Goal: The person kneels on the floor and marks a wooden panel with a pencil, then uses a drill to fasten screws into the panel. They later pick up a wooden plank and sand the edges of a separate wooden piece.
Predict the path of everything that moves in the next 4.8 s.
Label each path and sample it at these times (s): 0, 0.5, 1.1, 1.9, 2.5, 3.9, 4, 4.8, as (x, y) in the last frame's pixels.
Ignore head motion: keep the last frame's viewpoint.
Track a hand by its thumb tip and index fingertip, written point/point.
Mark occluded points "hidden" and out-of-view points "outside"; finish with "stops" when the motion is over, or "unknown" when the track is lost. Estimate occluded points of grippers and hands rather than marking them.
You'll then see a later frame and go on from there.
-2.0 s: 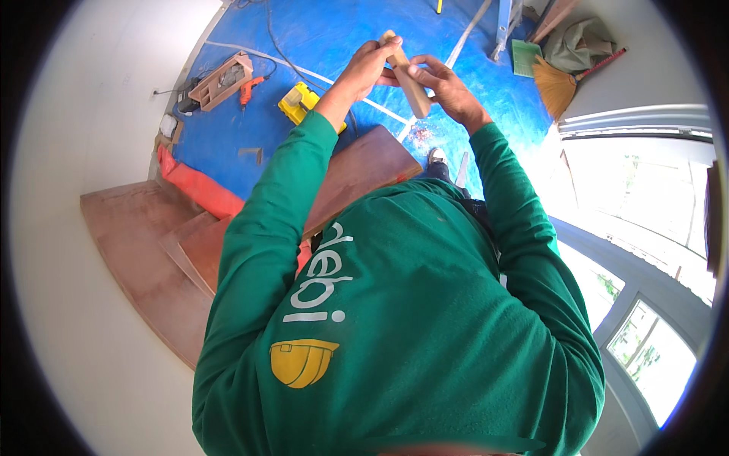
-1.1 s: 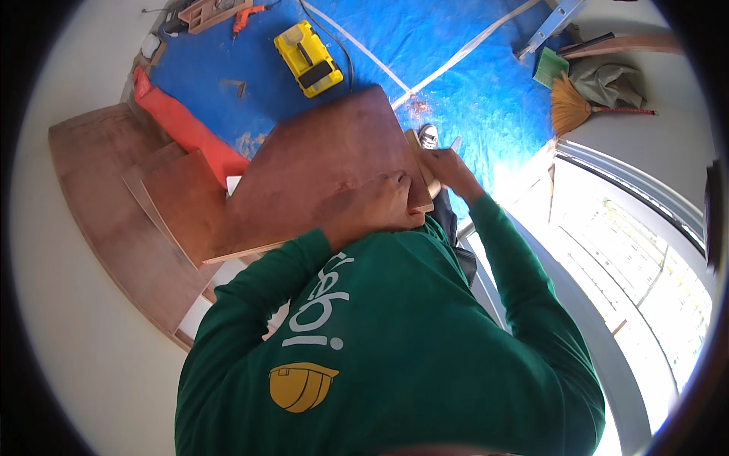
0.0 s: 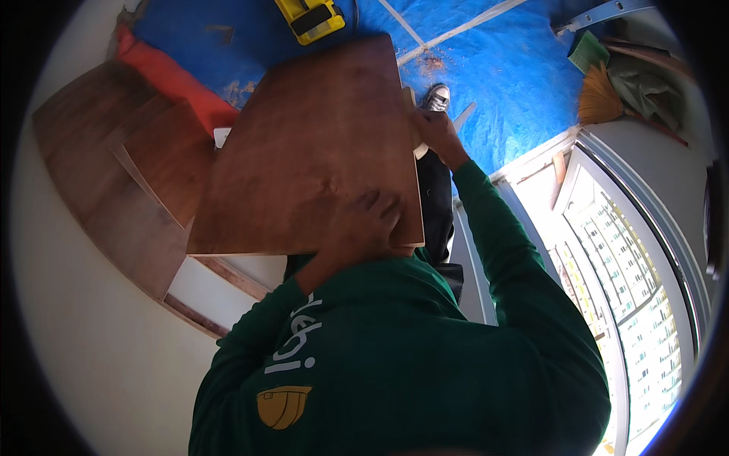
wooden sanding block: (413, 122) (428, 204) (404, 96) (404, 85) (439, 58) (455, 14) (452, 14) (528, 95)
large brown plywood panel: (313, 154) (319, 158) (327, 146) (336, 151) (332, 134) (326, 81) (320, 84) (390, 131)
left hand: (406, 251)/(398, 202) (407, 245)/(402, 197) (404, 252)/(398, 201) (263, 138)/(248, 145) (222, 157)/(217, 158) (175, 130)/(187, 108) (175, 132)/(187, 110) (401, 177)/(420, 137)
right hand: (413, 112)/(414, 118) (432, 194)/(435, 175) (403, 85)/(406, 93) (398, 75)/(397, 84) (437, 52)/(434, 62) (470, 11)/(449, 4) (467, 12)/(446, 6) (532, 98)/(514, 92)

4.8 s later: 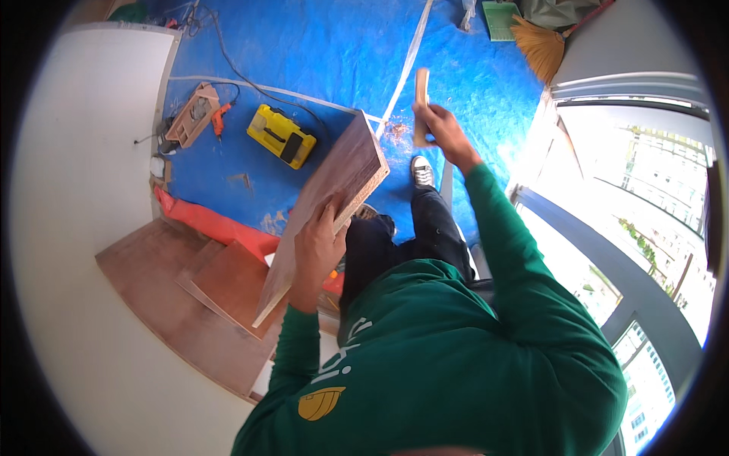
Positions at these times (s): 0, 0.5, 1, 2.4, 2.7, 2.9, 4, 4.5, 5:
wooden sanding block: (421, 107) (445, 202) (466, 218) (411, 161) (456, 217) (411, 157) (418, 165) (446, 198) (434, 184)
large brown plywood panel: (325, 199) (344, 216) (349, 219) (348, 209) (350, 207) (352, 200) (357, 198) (357, 204) (363, 199)
left hand: (346, 224)/(338, 192) (398, 251)/(389, 215) (422, 241)/(411, 203) (411, 242)/(401, 198) (414, 241)/(405, 197) (411, 237)/(402, 192) (410, 236)/(405, 194) (417, 239)/(407, 197) (401, 199)/(389, 183)
right hand: (418, 108)/(416, 114) (448, 194)/(444, 187) (463, 210)/(462, 197) (405, 154)/(406, 150) (453, 204)/(451, 193) (403, 148)/(411, 149) (412, 158)/(429, 169) (440, 189)/(451, 191) (428, 176)/(439, 183)

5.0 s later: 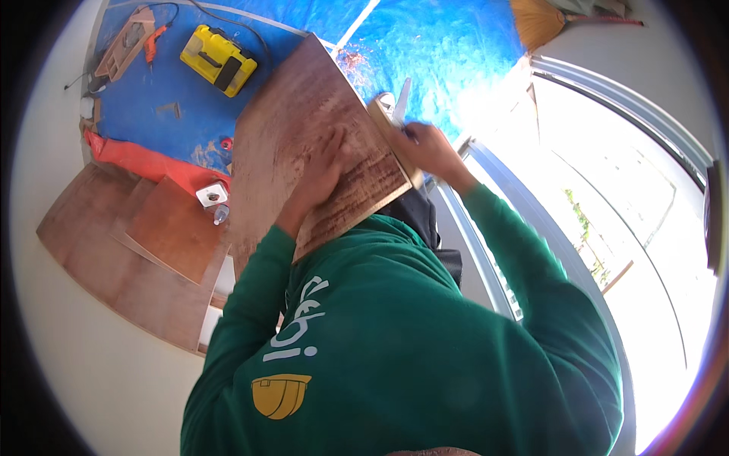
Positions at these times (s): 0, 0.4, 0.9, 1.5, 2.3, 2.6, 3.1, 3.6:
wooden sanding block: (394, 141) (374, 133) (387, 138) (361, 98) (361, 97) (351, 86) (348, 80) (409, 179)
left hand: (353, 155)/(340, 129) (352, 141)/(328, 123) (383, 208)/(362, 151) (380, 225)/(363, 160) (387, 231)/(368, 167) (384, 231)/(367, 166) (389, 234)/(369, 168) (385, 228)/(369, 164)
right hand: (390, 133)/(399, 139) (374, 126)/(383, 130) (392, 128)/(388, 140) (354, 86)/(357, 98) (355, 96)/(360, 94) (339, 73)/(350, 85) (340, 79)/(348, 81) (409, 168)/(409, 165)

